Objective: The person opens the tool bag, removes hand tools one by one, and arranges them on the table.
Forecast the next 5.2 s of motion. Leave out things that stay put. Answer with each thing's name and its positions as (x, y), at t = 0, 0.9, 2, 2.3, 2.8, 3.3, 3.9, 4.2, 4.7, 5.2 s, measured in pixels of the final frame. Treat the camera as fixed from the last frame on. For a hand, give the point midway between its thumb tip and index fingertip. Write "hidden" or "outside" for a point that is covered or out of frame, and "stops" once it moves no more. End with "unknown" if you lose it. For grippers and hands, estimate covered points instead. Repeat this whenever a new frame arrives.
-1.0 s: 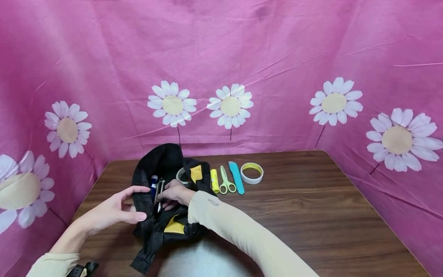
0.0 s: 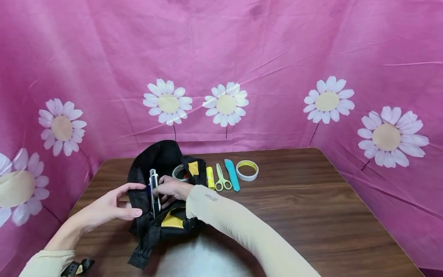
black and silver utility knife: (154, 192) (155, 173) (255, 154) (266, 160) (265, 168) (264, 172) stops
right hand: (157, 194) (158, 171) (260, 151) (272, 158) (272, 165) (271, 168) (270, 166) (270, 167) (271, 168) (260, 144)

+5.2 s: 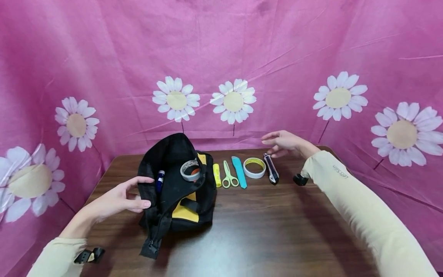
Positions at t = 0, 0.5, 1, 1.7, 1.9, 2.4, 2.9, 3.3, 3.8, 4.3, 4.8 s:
white tape roll with printed core: (190, 171) (190, 171) (190, 171) (190, 171) (190, 171) (190, 171) (189, 172) (189, 173) (186, 178) (181, 183) (180, 182)
right hand: (267, 142) (211, 129) (165, 131) (165, 155) (167, 159) (173, 163) (177, 167) (178, 171) (176, 182) (173, 180) (177, 174)

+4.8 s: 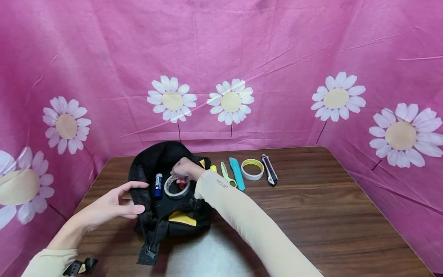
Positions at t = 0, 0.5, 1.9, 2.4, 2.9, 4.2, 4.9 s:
white tape roll with printed core: (177, 186) (177, 186) (165, 186) (172, 181) (200, 169) (291, 163) (288, 166)
right hand: (173, 176) (179, 178) (164, 179) (172, 171) (198, 156) (304, 159) (302, 163)

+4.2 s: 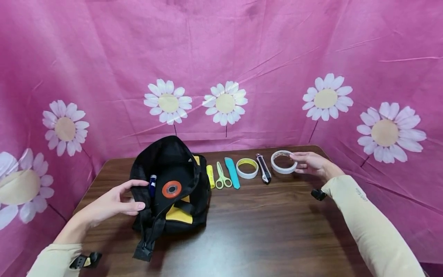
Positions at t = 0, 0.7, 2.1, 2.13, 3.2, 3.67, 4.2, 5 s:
right hand: (296, 157) (294, 162) (294, 160) (294, 160) (242, 121) (198, 120) (159, 145) (151, 166)

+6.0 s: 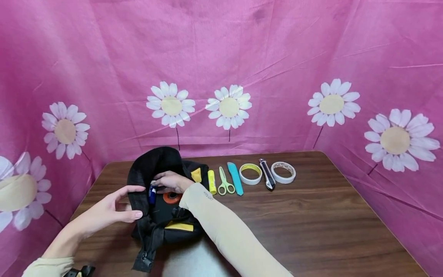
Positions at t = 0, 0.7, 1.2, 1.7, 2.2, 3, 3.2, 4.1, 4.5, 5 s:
blue glue stick: (152, 195) (152, 203) (156, 195) (155, 192) (157, 185) (189, 176) (207, 171) (277, 163) (295, 166) (304, 169)
right hand: (153, 185) (150, 193) (157, 182) (154, 178) (150, 172) (178, 159) (197, 155) (272, 149) (292, 153) (302, 157)

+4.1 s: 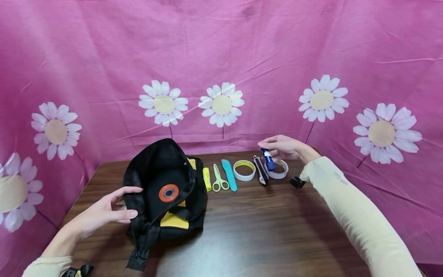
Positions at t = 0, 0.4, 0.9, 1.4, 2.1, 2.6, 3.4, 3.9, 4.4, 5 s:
blue glue stick: (268, 158) (286, 161) (295, 164) (298, 168) (295, 171) stops
right hand: (264, 146) (284, 149) (294, 152) (297, 156) (296, 157) (296, 160) (298, 160) (299, 160) (301, 164) (304, 163)

